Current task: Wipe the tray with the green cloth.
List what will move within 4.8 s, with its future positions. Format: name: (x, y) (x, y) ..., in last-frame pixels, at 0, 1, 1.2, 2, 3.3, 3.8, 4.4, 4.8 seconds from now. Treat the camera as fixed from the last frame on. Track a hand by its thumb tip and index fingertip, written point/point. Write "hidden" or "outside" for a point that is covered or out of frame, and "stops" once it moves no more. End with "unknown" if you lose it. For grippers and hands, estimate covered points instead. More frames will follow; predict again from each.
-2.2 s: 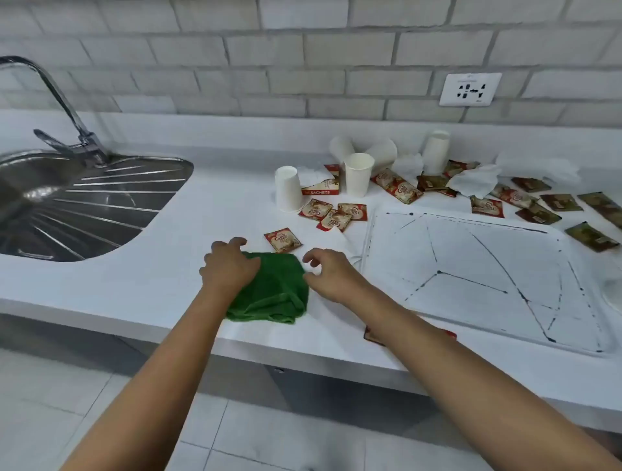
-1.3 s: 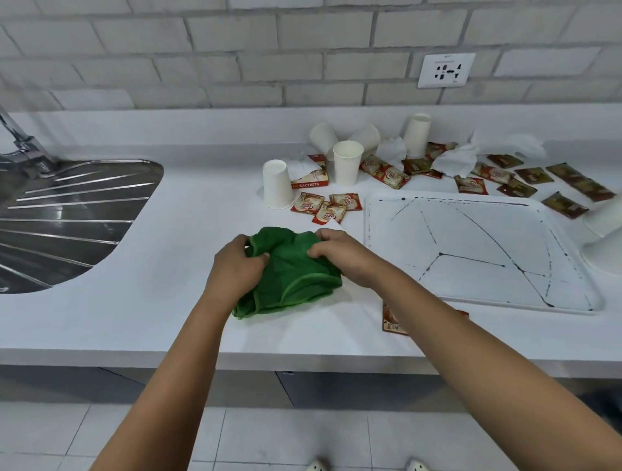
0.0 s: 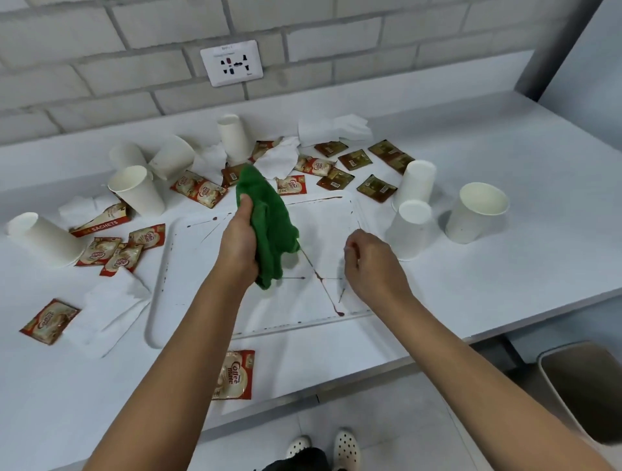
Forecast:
green cloth: (266, 225) (319, 234) (321, 253) (319, 268) (317, 271) (299, 277) (322, 278) (291, 275)
left hand: (249, 196)/(275, 199) (354, 236)/(359, 223) (356, 258)/(367, 248) (350, 286)/(367, 280) (354, 288)/(373, 278) (328, 286)/(348, 285) (354, 299)/(375, 295) (327, 276)/(348, 269)
right hand: (352, 243)/(349, 246) (388, 268)/(379, 265) (389, 267)/(381, 268) (389, 268)/(380, 264) stops

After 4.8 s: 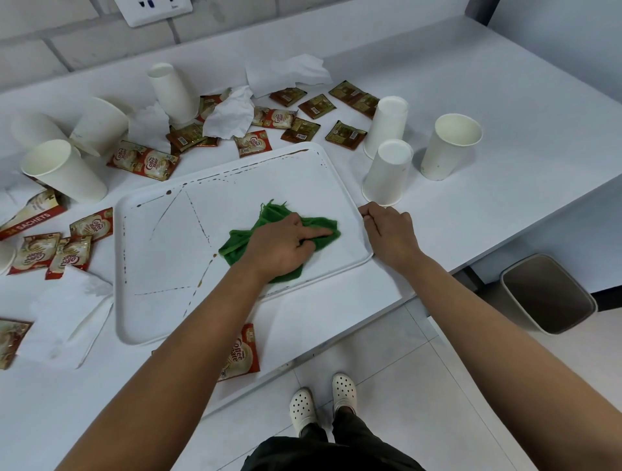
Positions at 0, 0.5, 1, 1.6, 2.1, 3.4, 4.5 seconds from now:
green cloth: (275, 240) (295, 245) (307, 239) (301, 241) (259, 224) (229, 232) (287, 188)
left hand: (313, 235)/(333, 224) (323, 256)/(343, 255) (343, 249)/(369, 241) (335, 251)/(362, 245) (289, 209)/(303, 192) (253, 215)/(260, 197) (318, 173)/(322, 155)
right hand: (372, 214)/(359, 214) (370, 212)/(361, 212) (369, 215)/(360, 213) (368, 215)/(360, 212) (367, 214)/(359, 213) (369, 224)/(363, 208) (342, 192)/(339, 173)

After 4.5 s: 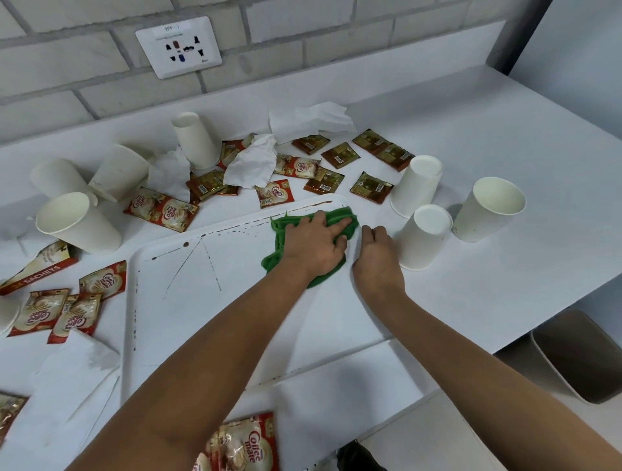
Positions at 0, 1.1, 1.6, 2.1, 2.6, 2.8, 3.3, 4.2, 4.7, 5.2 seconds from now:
green cloth: (310, 244) (312, 236) (290, 242) (314, 239) (316, 252) (310, 238) (279, 245) (278, 249) (234, 262) (226, 265)
left hand: (345, 231)/(347, 210) (338, 215)/(344, 200) (314, 213)/(315, 196) (340, 220)/(347, 208) (345, 234)/(350, 217) (340, 220)/(336, 202) (300, 222)/(293, 206) (306, 231)/(305, 210) (253, 237)/(245, 218) (254, 239)/(251, 218)
right hand: (370, 252)/(366, 230) (370, 250)/(367, 225) (372, 250)/(366, 227) (366, 251)/(364, 232) (365, 252)/(362, 234) (370, 251)/(366, 233) (372, 253)/(366, 232) (324, 231)/(318, 193) (322, 222)/(318, 194) (320, 224)/(318, 194)

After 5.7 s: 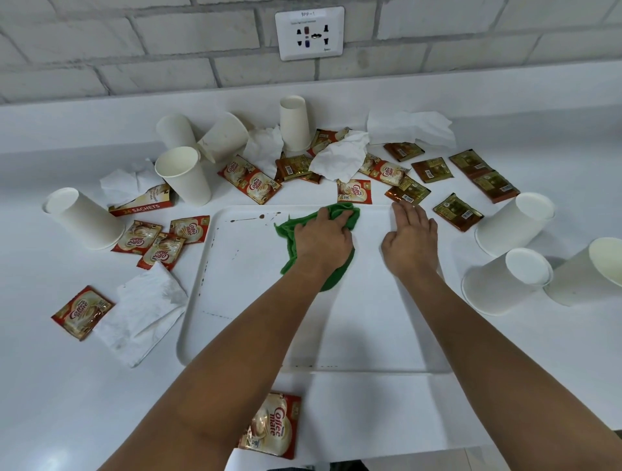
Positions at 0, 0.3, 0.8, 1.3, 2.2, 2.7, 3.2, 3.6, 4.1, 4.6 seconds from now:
green cloth: (319, 244) (283, 246) (255, 260) (304, 263) (287, 278) (280, 278) (265, 256) (249, 247) (255, 269) (259, 257)
left hand: (345, 224)/(347, 205) (303, 222)/(307, 205) (270, 230)/(255, 212) (322, 231)/(307, 212) (295, 230)/(284, 218) (202, 265)/(202, 243) (197, 265)/(198, 244) (199, 265)/(200, 247) stops
right hand: (394, 233)/(398, 204) (395, 234)/(398, 205) (394, 234)/(399, 203) (394, 232)/(400, 202) (394, 233)/(400, 207) (267, 255)/(276, 231) (233, 256)/(245, 222) (222, 256)/(220, 225) (235, 270)/(235, 266) (232, 254)/(219, 230)

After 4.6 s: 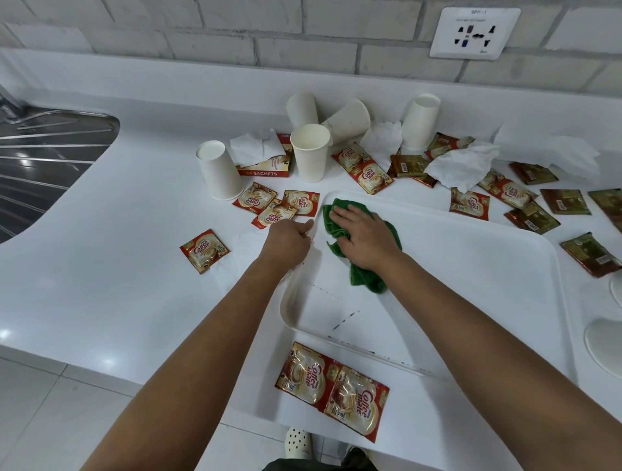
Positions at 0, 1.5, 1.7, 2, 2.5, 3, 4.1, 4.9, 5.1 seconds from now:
green cloth: (362, 245) (352, 272) (349, 280) (352, 284) (347, 286) (360, 258) (421, 296) (358, 313) (371, 320)
left hand: (303, 235)/(307, 222) (289, 286)/(286, 280) (290, 284)/(287, 279) (290, 285)/(286, 270) (293, 288)/(287, 275) (295, 296)/(291, 281) (293, 292)/(290, 276) (293, 290)/(287, 267) (357, 310)/(371, 279)
right hand: (338, 235)/(329, 209) (327, 274)/(305, 249) (326, 282)/(301, 262) (332, 286)/(310, 266) (324, 287)/(301, 264) (333, 253)/(330, 221) (407, 285)/(388, 261) (394, 297)/(366, 276) (475, 294)/(452, 270)

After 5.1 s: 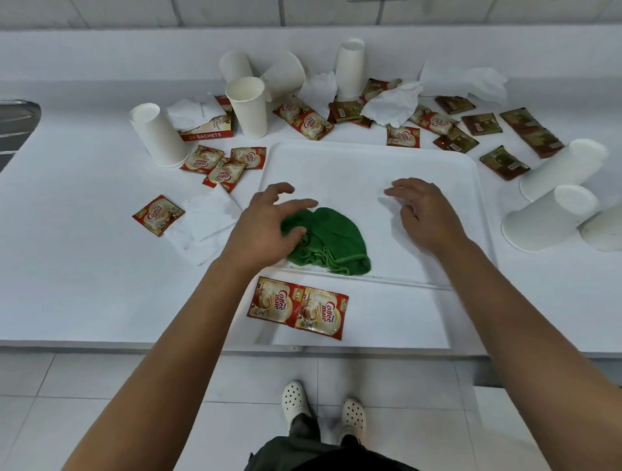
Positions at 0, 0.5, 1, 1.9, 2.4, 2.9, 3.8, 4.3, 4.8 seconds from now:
green cloth: (325, 241) (330, 238) (329, 239) (284, 233) (262, 236) (287, 237) (288, 232) (345, 242) (373, 241)
left hand: (310, 233)/(319, 206) (362, 255)/(386, 252) (352, 266)/(362, 268) (310, 239)/(319, 237) (279, 260)/(293, 254) (316, 264)/(328, 261) (300, 259)/(311, 258) (380, 272)/(384, 271) (410, 256)/(409, 256)
right hand: (411, 206)/(392, 192) (436, 210)/(426, 195) (436, 210)/(425, 194) (402, 203)/(405, 182) (403, 201)/(407, 183) (404, 200)/(408, 183) (404, 201)/(407, 183) (405, 200)/(407, 183) (409, 203)/(408, 183)

